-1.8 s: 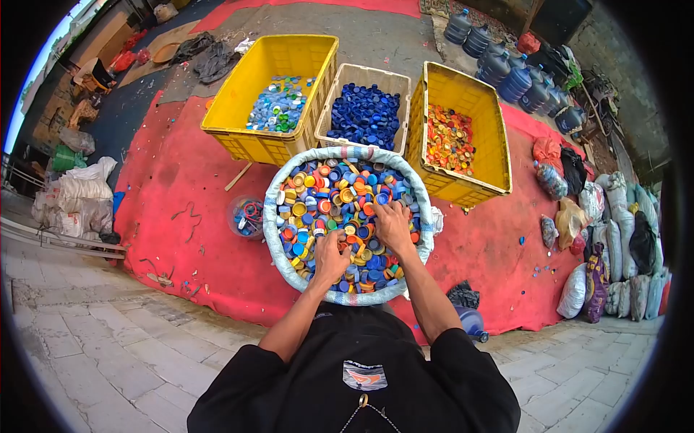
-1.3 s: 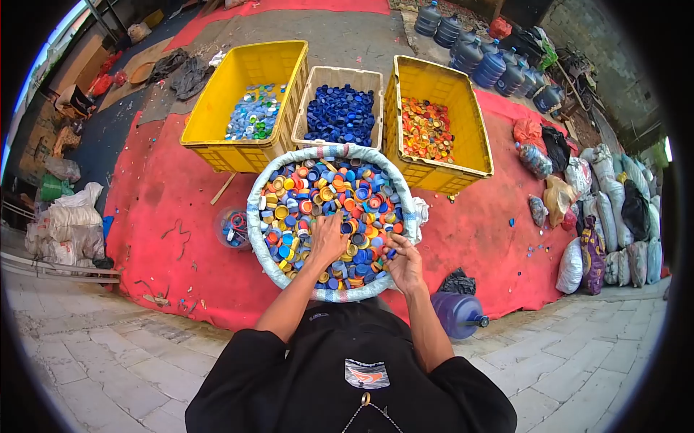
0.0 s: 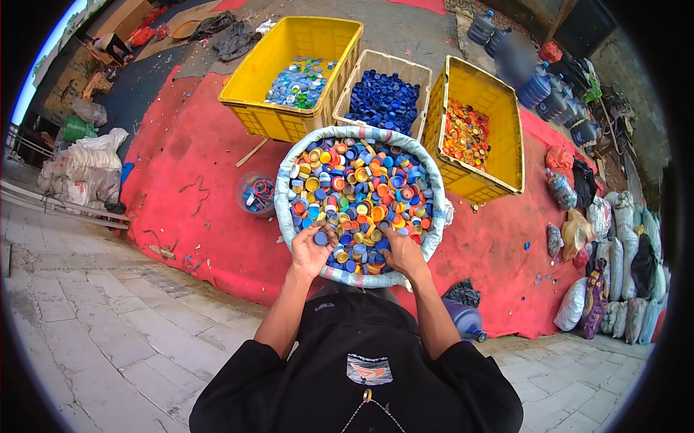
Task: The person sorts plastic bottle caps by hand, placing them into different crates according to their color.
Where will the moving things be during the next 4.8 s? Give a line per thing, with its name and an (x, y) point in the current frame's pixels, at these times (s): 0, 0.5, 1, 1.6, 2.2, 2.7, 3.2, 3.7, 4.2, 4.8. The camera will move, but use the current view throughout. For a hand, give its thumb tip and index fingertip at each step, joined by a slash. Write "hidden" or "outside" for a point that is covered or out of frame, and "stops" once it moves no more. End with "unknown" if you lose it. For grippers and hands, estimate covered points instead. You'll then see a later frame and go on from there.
dark blue bottle caps: (321, 238) hidden hidden (383, 232) (373, 215) hidden hidden hidden hidden hidden
dark blue bottle caps: hidden (420, 238) (422, 260) (414, 252) (406, 226) (416, 98) hidden hidden hidden hidden
left hand: (315, 229)/(321, 224) (380, 247)/(373, 233) (395, 252)/(394, 234) (380, 226)/(389, 222) (367, 212)/(377, 203) (393, 77)/(392, 79) (330, 167)/(336, 167) (293, 219)/(303, 229) (312, 237)/(312, 239) (343, 226)/(336, 212)
right hand: (384, 251)/(387, 228) (428, 226)/(417, 220) (432, 259)/(424, 245) (421, 250)/(415, 234) (406, 247)/(405, 212) (430, 113)/(432, 106) (427, 212)/(433, 200) (367, 236)/(369, 225) (348, 242)/(343, 225) (391, 229)/(389, 217)

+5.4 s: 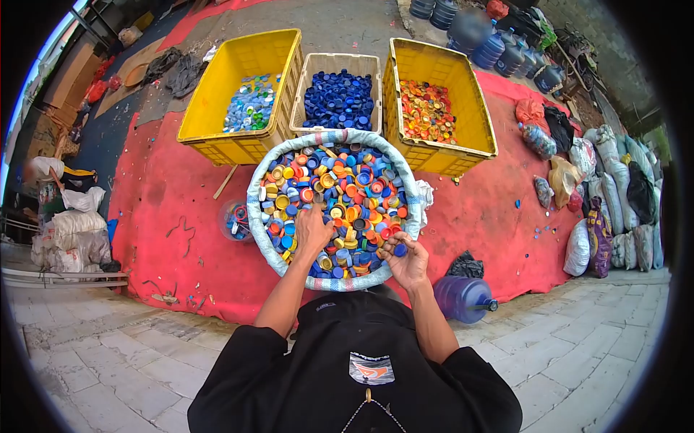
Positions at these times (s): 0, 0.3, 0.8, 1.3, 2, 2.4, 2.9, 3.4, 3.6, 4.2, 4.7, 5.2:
dark blue bottle caps: (400, 250) (400, 247) (398, 243) (397, 238) (388, 241) (374, 218) hidden hidden hidden hidden hidden hidden
dark blue bottle caps: hidden hidden hidden hidden (340, 239) (335, 203) hidden hidden hidden hidden hidden hidden
left hand: (332, 223)/(322, 209) (329, 217)/(319, 207) (314, 246)/(315, 246) (357, 265)/(359, 246) (328, 227)/(347, 228) (332, 204)/(338, 196) (307, 115)/(319, 115) (291, 230)/(306, 235) (306, 248)/(315, 250) (292, 261)/(300, 263) (296, 256)/(303, 258) (321, 230)/(318, 227)
right hand: (408, 239)/(400, 236) (392, 237)/(394, 238) (361, 264)/(366, 245) (404, 228)/(391, 221) (393, 254)/(384, 227) (376, 230)/(370, 209) (366, 132)/(371, 127) (361, 215)/(366, 206) (339, 202)/(346, 191) (324, 183)/(330, 172) (325, 180)/(329, 168) (377, 190)/(369, 183)

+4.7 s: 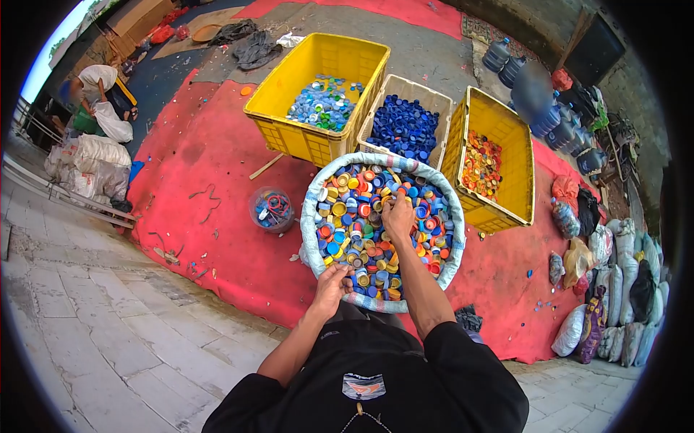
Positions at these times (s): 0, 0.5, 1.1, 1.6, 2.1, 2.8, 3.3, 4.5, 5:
gold bottle caps: hidden (427, 233) (434, 288) hidden hidden hidden (430, 275) (446, 277) (499, 240)
gold bottle caps: hidden hidden hidden (374, 240) (338, 269) hidden hidden (412, 261) (485, 220)
left hand: (345, 266)/(350, 269) (375, 248)/(371, 244) (392, 240)/(382, 227) (369, 229)/(375, 230) (333, 251)/(339, 257) (377, 269)/(373, 267) (383, 275)/(375, 261) (412, 255)/(422, 252) (491, 210)/(491, 214)
right hand: (388, 203)/(395, 193) (438, 228)/(431, 219) (442, 271)/(437, 273) (429, 266)/(430, 268) (402, 264)/(405, 248) (405, 267)/(403, 249) (429, 272)/(428, 252) (444, 287)/(446, 262) (497, 243)/(497, 231)

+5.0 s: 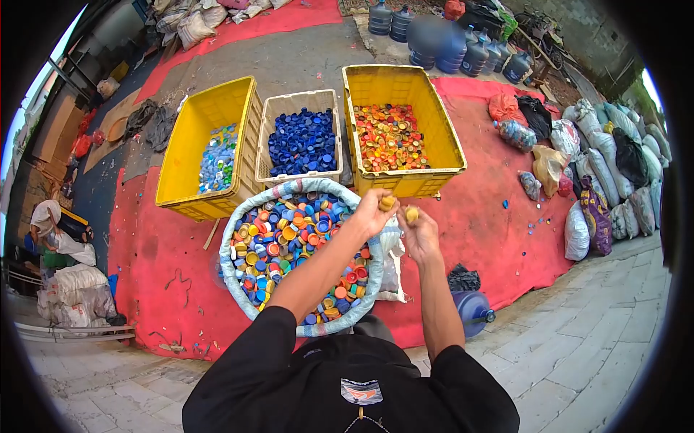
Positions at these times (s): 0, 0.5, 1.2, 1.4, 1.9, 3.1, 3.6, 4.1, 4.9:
left hand: (386, 189)/(392, 193) (329, 195)/(326, 193) (334, 206)/(329, 197) (343, 199)/(334, 196) (341, 199)/(339, 186) (248, 232)/(253, 228) (324, 209)/(321, 195) (325, 211)/(317, 202) (276, 274)/(267, 253)
right hand: (409, 220)/(407, 205) (373, 228)/(376, 215) (336, 235)/(346, 220) (346, 222)/(360, 210) (343, 206)/(356, 207) (287, 247)/(297, 229) (327, 207)/(343, 203) (325, 206)/(335, 203) (282, 286)/(278, 260)

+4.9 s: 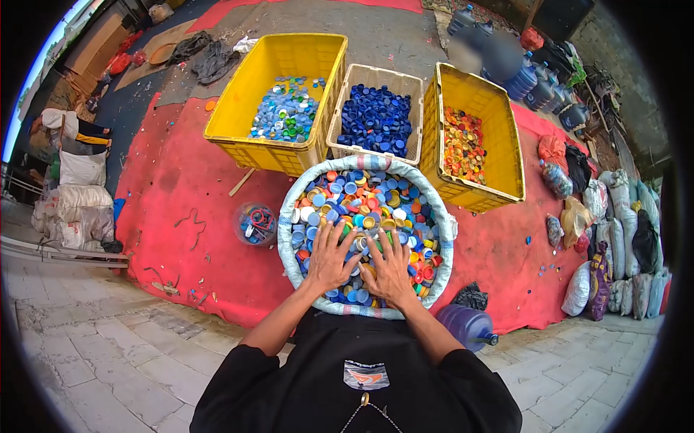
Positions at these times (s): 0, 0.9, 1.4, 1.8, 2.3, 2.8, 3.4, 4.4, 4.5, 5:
light blue bottle caps: hidden hidden hidden hidden hidden hidden hidden (361, 240) (361, 240) (321, 286)
left hand: (356, 255)/(354, 231) (340, 230)/(322, 206) (349, 217)/(328, 197) (350, 228)/(331, 205) (367, 243)/(353, 213) (342, 272)/(336, 261) (345, 281)/(341, 277) (368, 246)/(358, 227) (367, 244)/(357, 227) (313, 273)/(319, 272)
right hand: (360, 269)/(365, 241) (362, 271)/(366, 243) (360, 247)/(365, 219) (376, 246)/(380, 221) (413, 271)/(420, 253) (412, 280)/(413, 265) (379, 252)/(390, 230) (429, 278)/(415, 272) (425, 276)/(414, 272) (364, 248)/(361, 231)

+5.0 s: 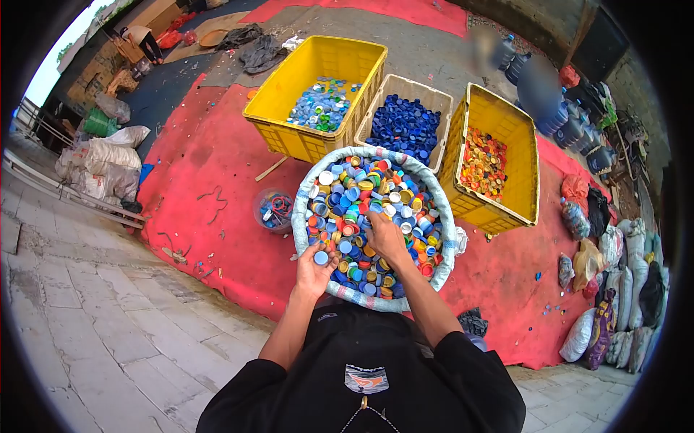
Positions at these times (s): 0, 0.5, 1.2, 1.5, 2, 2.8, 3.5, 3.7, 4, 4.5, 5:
light blue bottle caps: hidden hidden (397, 276) (402, 286) (411, 267) (316, 145) hidden hidden hidden hidden hidden
light blue bottle caps: (321, 258) (318, 263) (350, 247) (358, 246) (354, 244) (289, 139) hidden hidden hidden hidden hidden
left hand: (317, 242)/(322, 244) (335, 257)/(328, 254) (353, 258)/(348, 241) (362, 253)/(354, 242) (352, 232)/(359, 230) (287, 147)/(297, 132) (284, 126)/(289, 126) (286, 156)/(288, 156) (309, 184)/(308, 180) (331, 207)/(334, 183) (334, 204)/(338, 185)
right hand: (368, 230)/(369, 214) (360, 227)/(358, 208) (401, 265)/(392, 258) (405, 278)/(395, 269) (415, 283)/(409, 251) (313, 156)/(317, 138) (301, 132)/(313, 131) (290, 171)/(295, 162) (308, 210)/(313, 198) (389, 253)/(395, 244) (358, 254)/(363, 243)

